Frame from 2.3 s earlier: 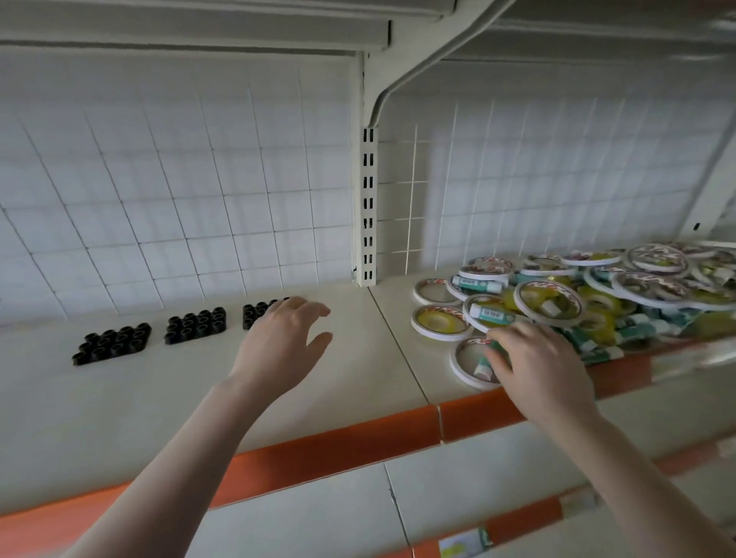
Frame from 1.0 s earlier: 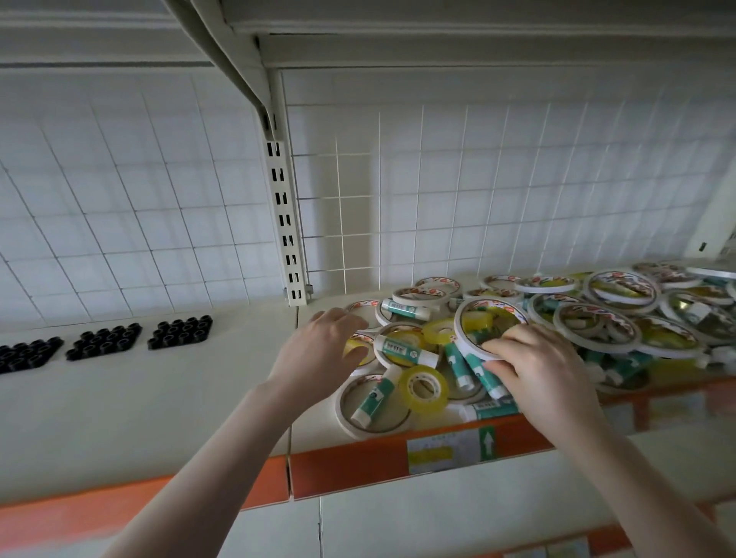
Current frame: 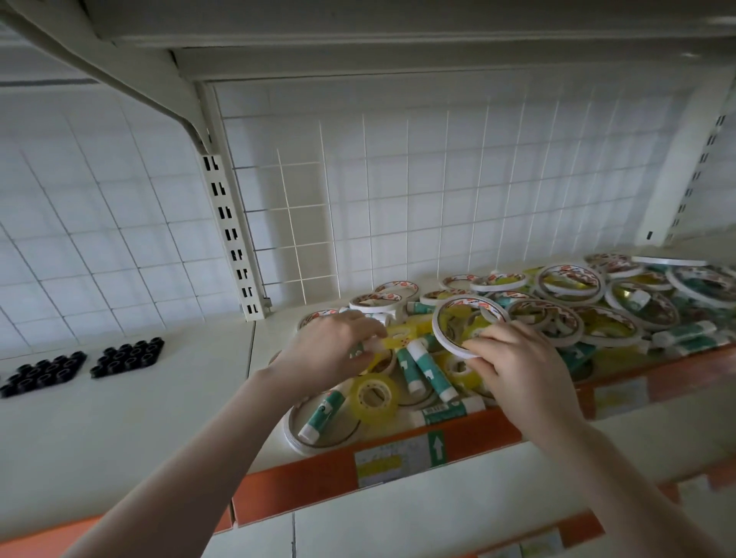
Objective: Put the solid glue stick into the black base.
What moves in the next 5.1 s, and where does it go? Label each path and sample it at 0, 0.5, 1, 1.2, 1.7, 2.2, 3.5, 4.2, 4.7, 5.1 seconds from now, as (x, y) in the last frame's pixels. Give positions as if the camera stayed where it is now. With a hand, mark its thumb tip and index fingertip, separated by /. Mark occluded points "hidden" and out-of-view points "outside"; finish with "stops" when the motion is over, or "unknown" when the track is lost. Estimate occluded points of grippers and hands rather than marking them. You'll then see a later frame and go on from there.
white tape roll: (470, 327) (337, 329) (104, 366) (34, 376) outside (1, 359) outside outside outside outside
green and white glue stick: (361, 346) (232, 353) outside outside outside outside outside outside stops
left hand: (376, 350)/(384, 336) (240, 353)/(248, 332) outside outside outside outside outside outside outside outside
right hand: (475, 367)/(473, 354) (353, 365)/(339, 349) (135, 403)/(122, 406) (63, 413)/(44, 407) (11, 388)/(9, 394) (18, 379)/(8, 382) (4, 381)/outside outside outside outside

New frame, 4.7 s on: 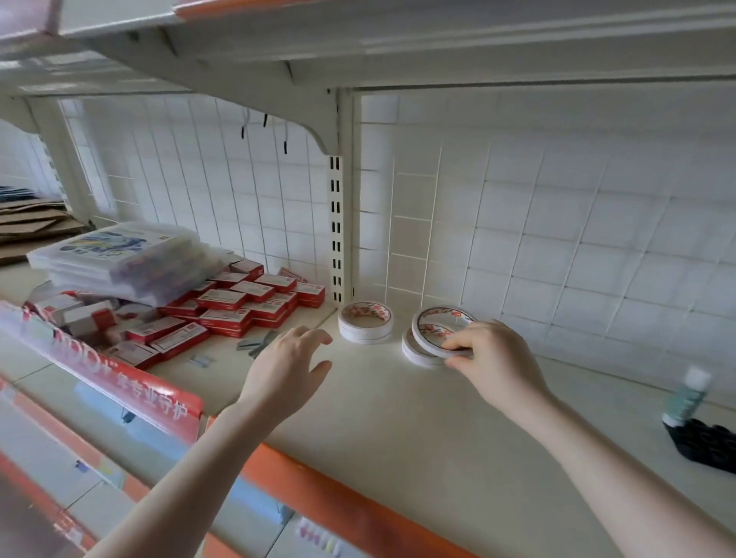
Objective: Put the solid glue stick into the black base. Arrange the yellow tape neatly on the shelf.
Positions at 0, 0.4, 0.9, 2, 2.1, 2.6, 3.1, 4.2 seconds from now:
white tape roll: (445, 330) (432, 332) stops
left hand: (330, 355)/(330, 333) (345, 359)/(345, 336) (345, 362)/(349, 338) (352, 363)/(355, 343) (358, 366)/(360, 344) (498, 444)/(489, 406) outside unknown
right hand: (452, 355)/(447, 354) (437, 354)/(429, 354) (433, 357)/(425, 355) (454, 344)/(450, 330) (476, 351)/(477, 336) outside outside unknown

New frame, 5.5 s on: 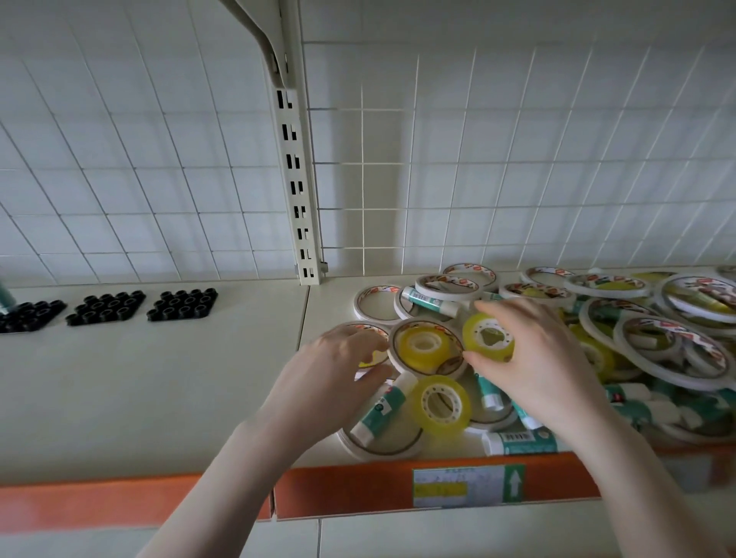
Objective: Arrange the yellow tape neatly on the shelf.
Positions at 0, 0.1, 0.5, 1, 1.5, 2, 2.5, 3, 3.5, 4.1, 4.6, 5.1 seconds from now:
green and white glue stick: (384, 408) (384, 408) (403, 382) (368, 381) (193, 357) outside outside outside (11, 278) (2, 285) (9, 286) (12, 289)
yellow tape roll: (490, 337) (495, 343) (503, 359) (475, 355) (309, 352) (53, 351) (7, 313) (20, 310) (49, 312) (53, 314) (53, 313) (5, 304)
left hand: (394, 356)/(396, 340) (406, 367)/(412, 347) (406, 374)/(416, 368) (377, 351)/(386, 337) (207, 342)/(195, 321) outside outside outside (17, 265)/(8, 252) (4, 272)/outside (8, 276)/(4, 260) outside
right hand: (462, 348)/(471, 293) (468, 356)/(478, 302) (476, 383)/(488, 332) (449, 379)/(460, 327) (282, 376)/(295, 332) (15, 371)/(46, 328) outside outside/(10, 277) (11, 318)/(41, 284) (12, 317)/(46, 281) (11, 318)/(42, 281) outside

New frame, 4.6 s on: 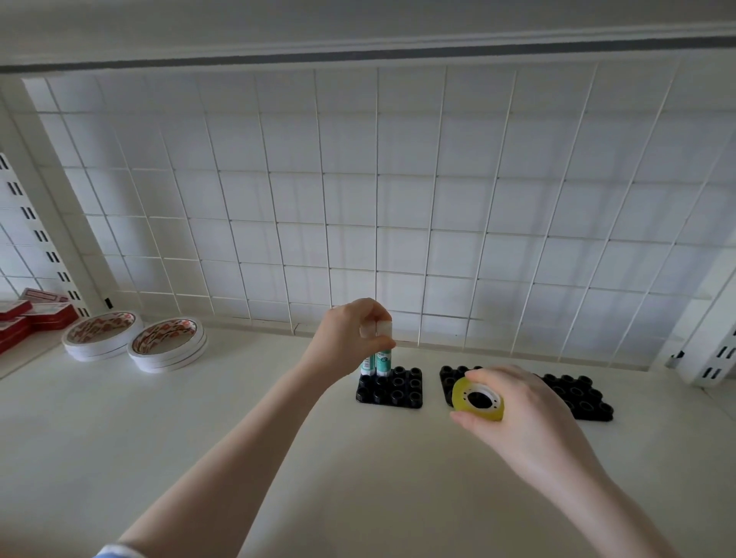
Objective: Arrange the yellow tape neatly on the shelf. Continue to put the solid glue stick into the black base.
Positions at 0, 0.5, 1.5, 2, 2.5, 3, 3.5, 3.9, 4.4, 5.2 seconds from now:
yellow tape roll: (478, 399) (461, 389) (265, 368) (245, 361) stops
left hand: (392, 339)/(387, 320) (389, 340)/(385, 296) (169, 401)/(174, 375) (165, 401)/(171, 376) (168, 402)/(176, 375) (232, 415)/(240, 382) (528, 487)/(508, 437) (702, 535)/(669, 477) outside outside
right hand: (448, 402)/(456, 357) (430, 394)/(436, 347) (238, 380)/(252, 350) (212, 378)/(235, 349) (220, 365)/(242, 334) (380, 436)/(398, 408) outside outside outside outside

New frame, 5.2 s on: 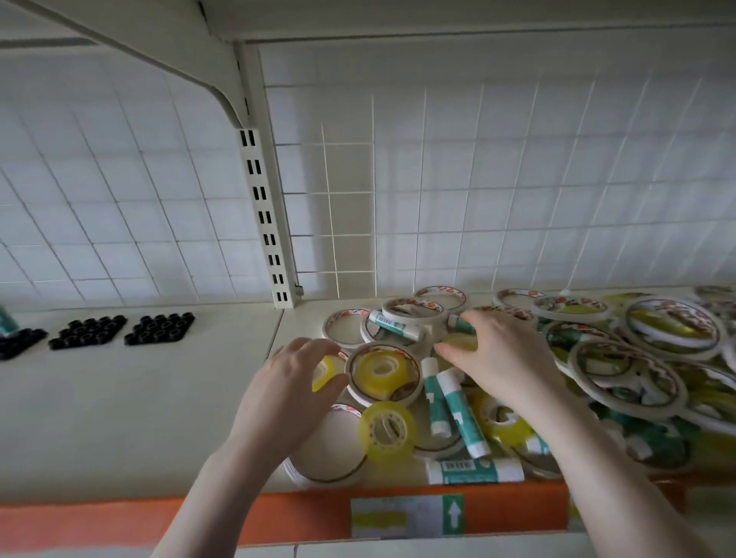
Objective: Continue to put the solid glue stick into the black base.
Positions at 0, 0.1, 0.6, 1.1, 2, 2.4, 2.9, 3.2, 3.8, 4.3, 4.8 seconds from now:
yellow tape roll: (462, 341) (455, 339) (456, 346) (532, 359) (592, 380) (564, 373) (362, 377) (176, 396) (8, 360) (14, 326) (34, 330)
green and white glue stick: (435, 397) (435, 397) (435, 397) (435, 397) (455, 379) (439, 399) (231, 382) outside outside outside outside
left hand: (348, 369)/(344, 343) (347, 369)/(344, 342) (342, 369)/(335, 340) (409, 365)/(407, 341) (477, 378)/(467, 358) (465, 377)/(465, 361) (236, 367)/(224, 349) outside outside outside (1, 296)/(6, 284)
right hand: (434, 332)/(458, 309) (429, 334)/(456, 318) (444, 342)/(462, 319) (512, 374)/(530, 328) (561, 389)/(588, 334) (536, 384)/(558, 326) (338, 390)/(357, 331) (152, 414)/(184, 350) outside/(21, 329) outside/(30, 295) (21, 334)/(48, 307)

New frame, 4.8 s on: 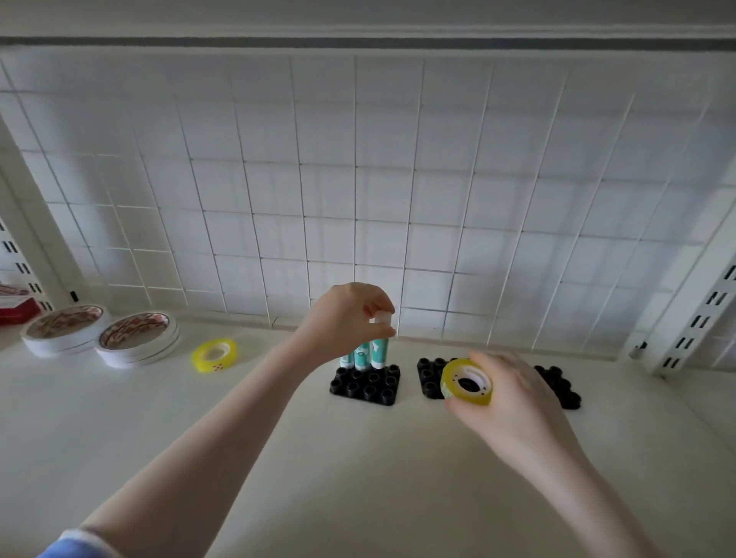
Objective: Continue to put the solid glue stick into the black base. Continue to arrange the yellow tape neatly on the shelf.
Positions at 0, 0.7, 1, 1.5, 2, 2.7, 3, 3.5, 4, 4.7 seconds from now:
yellow tape roll: (467, 383) (471, 383) (475, 383) (470, 380) (470, 383) (402, 376) (319, 373) (277, 365) stops
left hand: (393, 329)/(394, 315) (389, 339)/(387, 324) (390, 333)/(389, 318) (392, 334)/(392, 309) (394, 329)/(392, 311) (292, 330)/(290, 306) (203, 386)/(199, 360) (157, 416)/(156, 388) (207, 422)/(207, 391) (647, 498)/(618, 453)
right hand: (447, 385)/(456, 351) (452, 388)/(461, 358) (455, 386)/(466, 355) (449, 381)/(462, 341) (450, 383)/(464, 338) (381, 380)/(388, 351) (300, 381)/(315, 363) (254, 379)/(274, 353) (332, 400)/(348, 359) outside

